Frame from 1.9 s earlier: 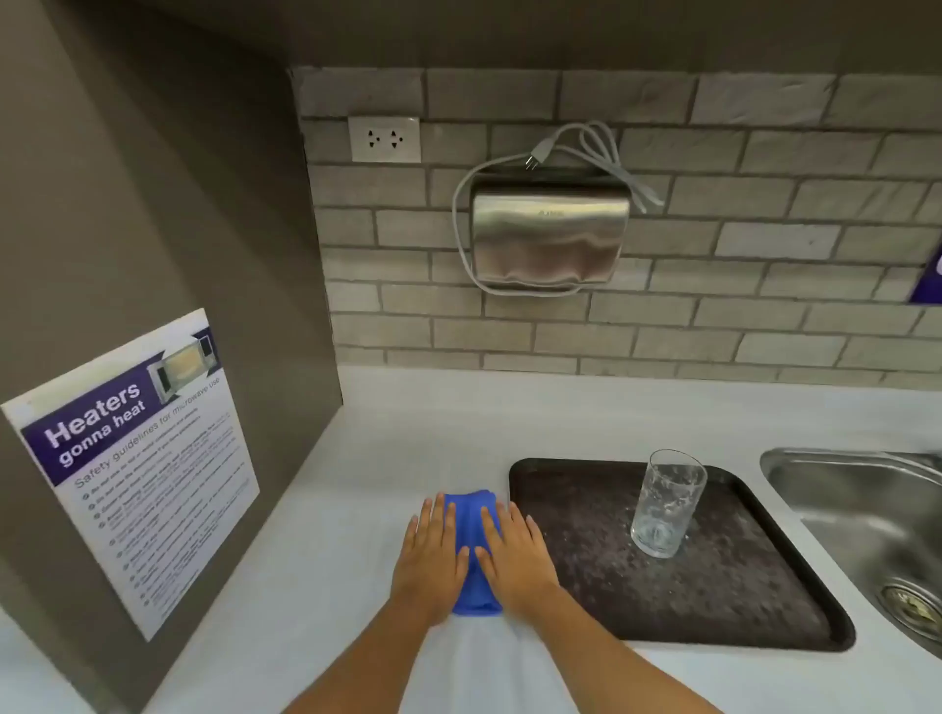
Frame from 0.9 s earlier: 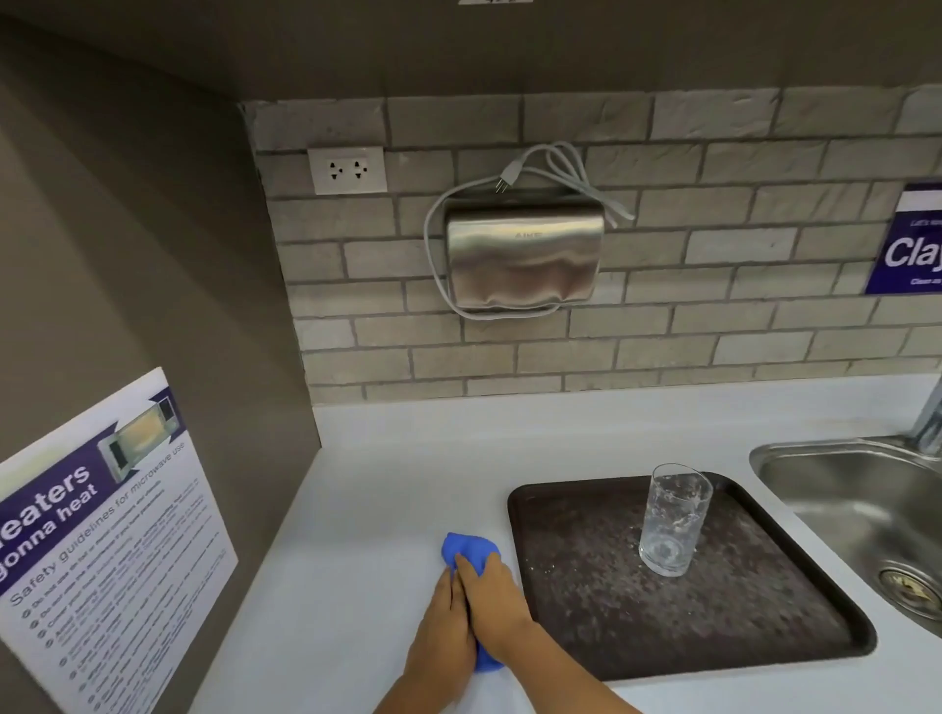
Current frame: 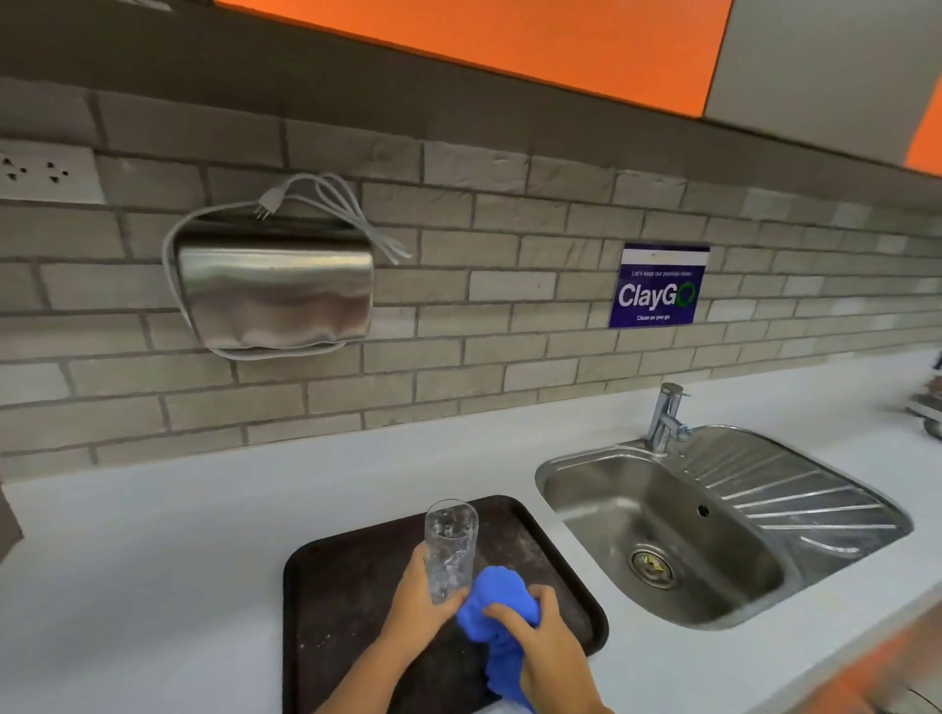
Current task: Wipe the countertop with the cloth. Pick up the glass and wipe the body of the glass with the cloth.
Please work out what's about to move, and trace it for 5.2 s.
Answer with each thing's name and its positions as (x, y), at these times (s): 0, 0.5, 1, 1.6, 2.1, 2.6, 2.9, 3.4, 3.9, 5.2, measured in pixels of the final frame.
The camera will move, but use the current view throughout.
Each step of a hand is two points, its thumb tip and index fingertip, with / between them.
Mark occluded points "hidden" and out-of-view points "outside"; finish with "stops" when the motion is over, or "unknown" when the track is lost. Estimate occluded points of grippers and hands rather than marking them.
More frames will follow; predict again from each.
blue cloth: (502, 626) (475, 591) (435, 564) (412, 549) (403, 546) (398, 532) (393, 546) (402, 568) (398, 563) (395, 563)
clear drinking glass: (450, 551) (438, 547) (409, 532) (388, 509) (384, 510) (383, 504) (368, 517) (370, 534) (368, 537) (370, 527)
left hand: (468, 597)/(443, 555) (444, 564)/(464, 566) (426, 523)/(433, 516) (398, 499)/(413, 503) (375, 494)/(404, 508) (380, 481)/(400, 491) (364, 494)/(391, 506) (366, 506)/(391, 518) (368, 508)/(394, 513) (353, 501)/(384, 511)
right hand: (479, 635)/(502, 611) (486, 595)/(484, 561) (425, 534)/(435, 502) (401, 508)/(405, 469) (393, 503)/(389, 469) (390, 496)/(384, 461) (367, 495)/(381, 459) (401, 500)/(396, 479) (399, 497)/(394, 474) (400, 492)/(401, 474)

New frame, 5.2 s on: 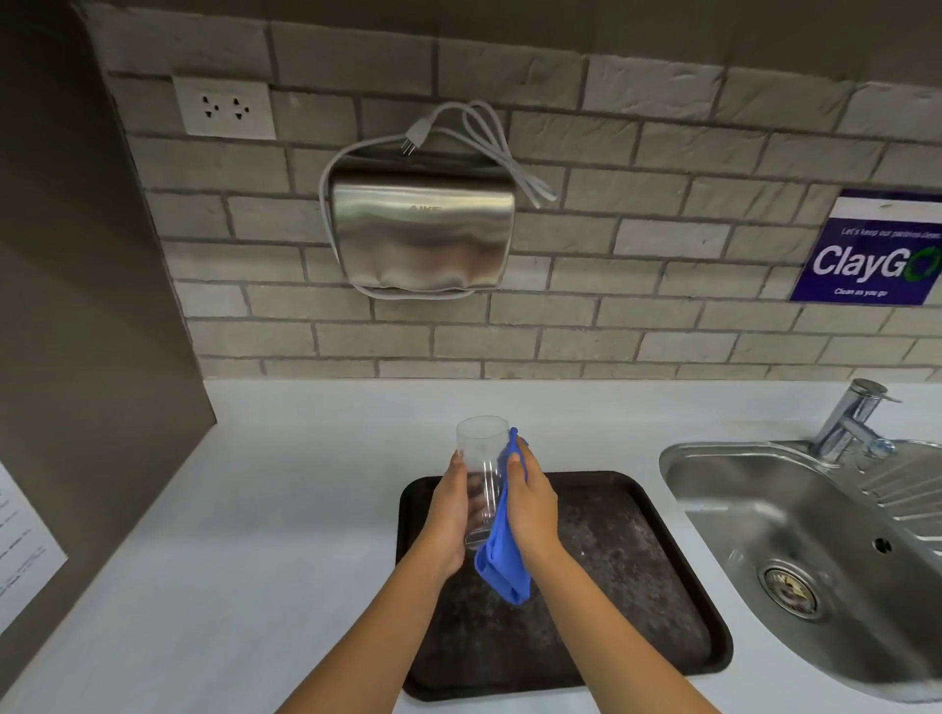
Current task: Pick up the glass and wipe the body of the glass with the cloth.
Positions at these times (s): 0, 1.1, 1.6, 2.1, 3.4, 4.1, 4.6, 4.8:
blue cloth: (503, 523) (498, 529) (483, 512) (483, 508) (493, 513) (498, 504) stops
clear drinking glass: (483, 481) (475, 476) (472, 483) (468, 475) (478, 483) (470, 467) (485, 474) (482, 474)
left hand: (469, 453)/(497, 468) (463, 446)/(483, 463) (462, 471)/(462, 468) (456, 443)/(494, 446) (482, 447)/(507, 448) (453, 431)/(503, 437) (474, 435)/(500, 439) (490, 440)/(512, 443)
right hand: (516, 454)/(518, 434) (508, 458)/(498, 445) (477, 468)/(460, 440) (476, 467)/(469, 431) (489, 470)/(487, 428) (480, 462)/(476, 422) (510, 443)/(511, 408) (494, 461)/(489, 422)

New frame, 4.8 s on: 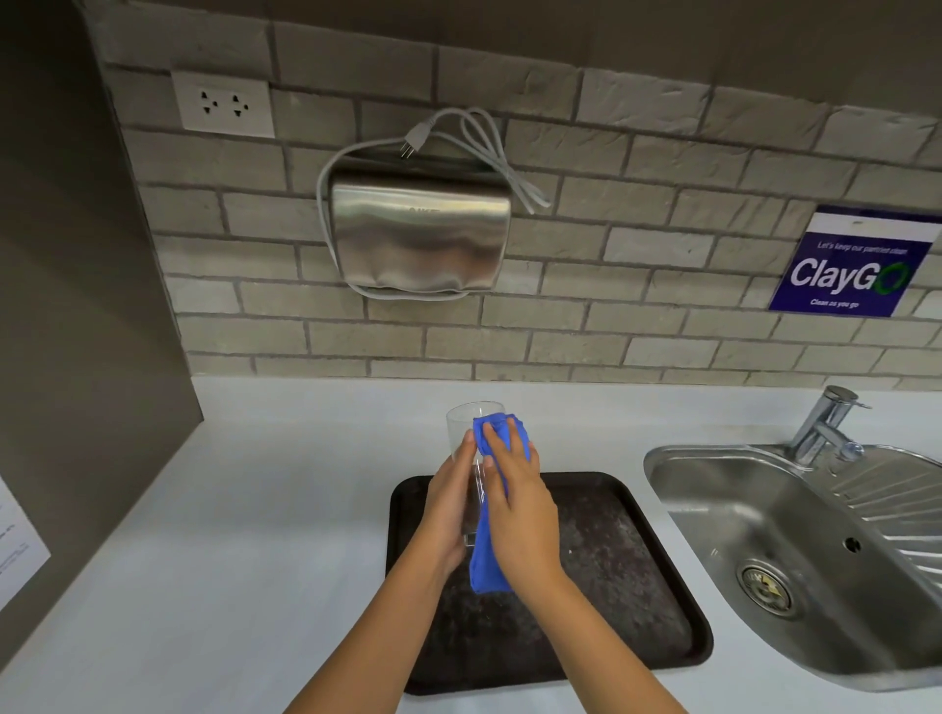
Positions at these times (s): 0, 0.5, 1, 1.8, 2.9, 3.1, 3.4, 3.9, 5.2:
blue cloth: (493, 504) (504, 510) (512, 500) (501, 501) (488, 505) (503, 501) (484, 509) (509, 497) (510, 514)
left hand: (484, 438)/(505, 442) (472, 435)/(458, 407) (470, 436)/(459, 408) (488, 450)/(471, 427) (475, 443)/(495, 464) (470, 442)/(501, 454) (471, 445)/(488, 449) (490, 450)/(505, 454) (469, 450)/(496, 457)
right hand: (488, 458)/(484, 420) (505, 456)/(505, 420) (515, 436)/(516, 403) (502, 445)/(496, 413) (496, 443)/(494, 414) (513, 432)/(502, 416) (479, 462)/(471, 426) (511, 425)/(511, 400) (517, 444)/(522, 411)

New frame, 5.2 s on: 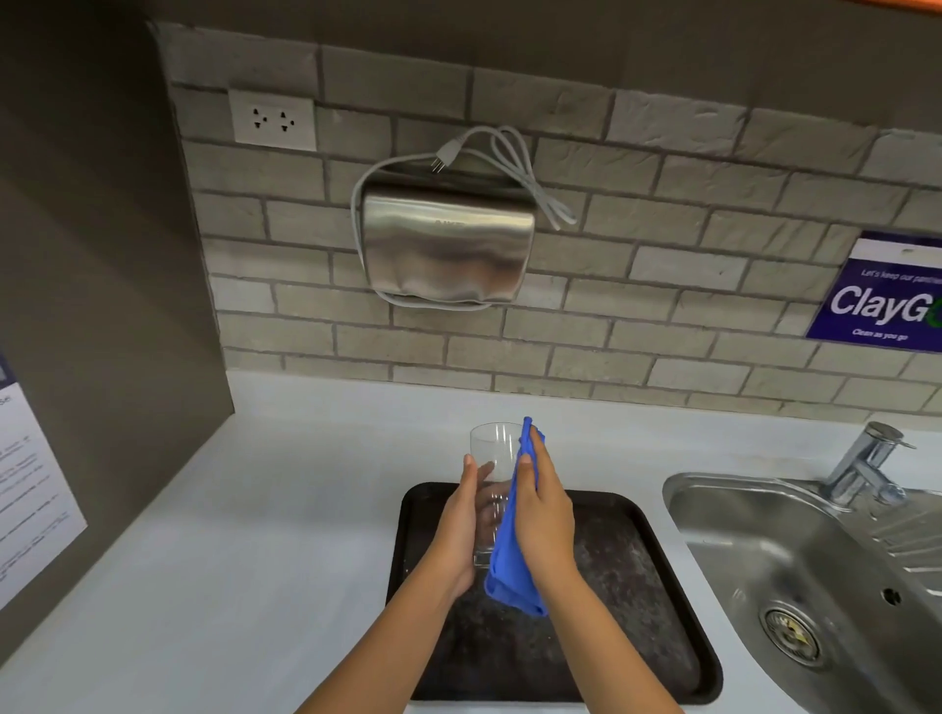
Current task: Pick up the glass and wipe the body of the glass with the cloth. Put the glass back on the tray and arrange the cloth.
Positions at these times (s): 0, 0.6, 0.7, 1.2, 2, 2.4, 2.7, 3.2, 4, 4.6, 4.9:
blue cloth: (514, 526) (525, 517) (525, 517) (538, 507) (544, 510) (540, 513) (552, 523) (561, 549) (562, 613) (499, 615) (455, 608)
clear drinking glass: (495, 493) (502, 491) (504, 494) (510, 485) (518, 491) (513, 500) (521, 496) (530, 486) (519, 514) (520, 520) (518, 527)
left hand: (478, 459)/(505, 468) (487, 453)/(510, 459) (483, 453)/(510, 464) (512, 445)/(537, 464) (524, 446)/(550, 460) (521, 458)/(543, 467) (522, 451)/(548, 469) (515, 440)/(545, 453) (536, 506)/(503, 480) (505, 519)/(501, 496) (455, 523)/(475, 546)
right hand: (525, 456)/(533, 424) (533, 454)/(536, 420) (532, 460)/(537, 423) (544, 444)/(548, 416) (546, 449)/(554, 418) (528, 472)/(528, 425) (558, 453)/(558, 429) (560, 475)/(533, 490) (552, 539)/(548, 521) (501, 560)/(500, 537) (453, 548)/(454, 528)

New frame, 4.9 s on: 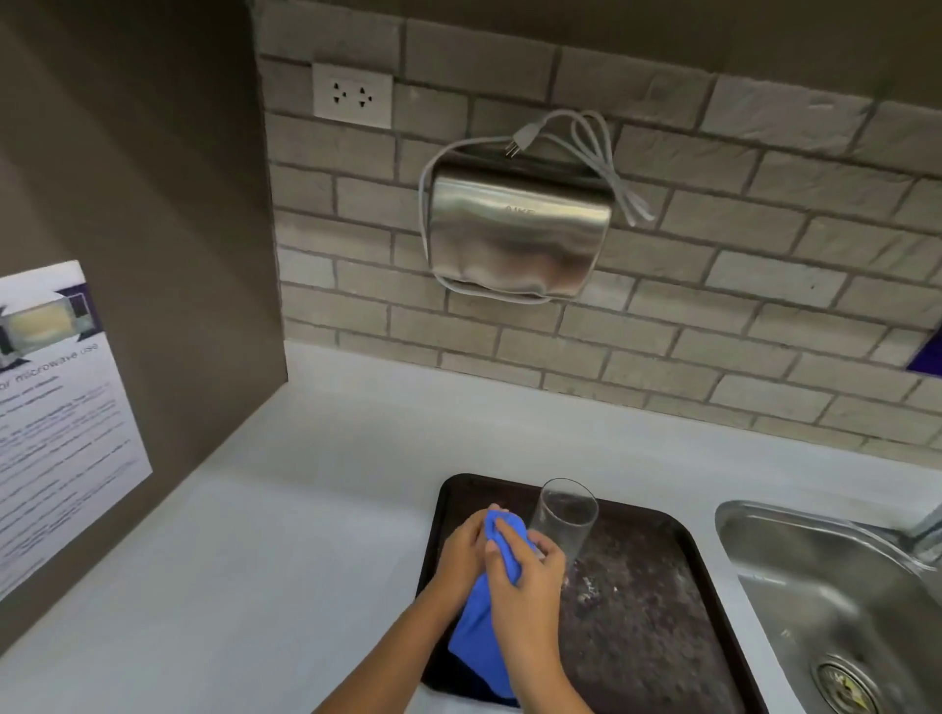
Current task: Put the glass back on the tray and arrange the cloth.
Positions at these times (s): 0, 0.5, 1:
blue cloth: (487, 607) (391, 556) (368, 552)
left hand: (494, 520)/(512, 546) (390, 527)/(399, 509) (349, 526)/(349, 518)
right hand: (492, 546)/(494, 526) (430, 503)/(394, 510) (394, 506)/(404, 500)

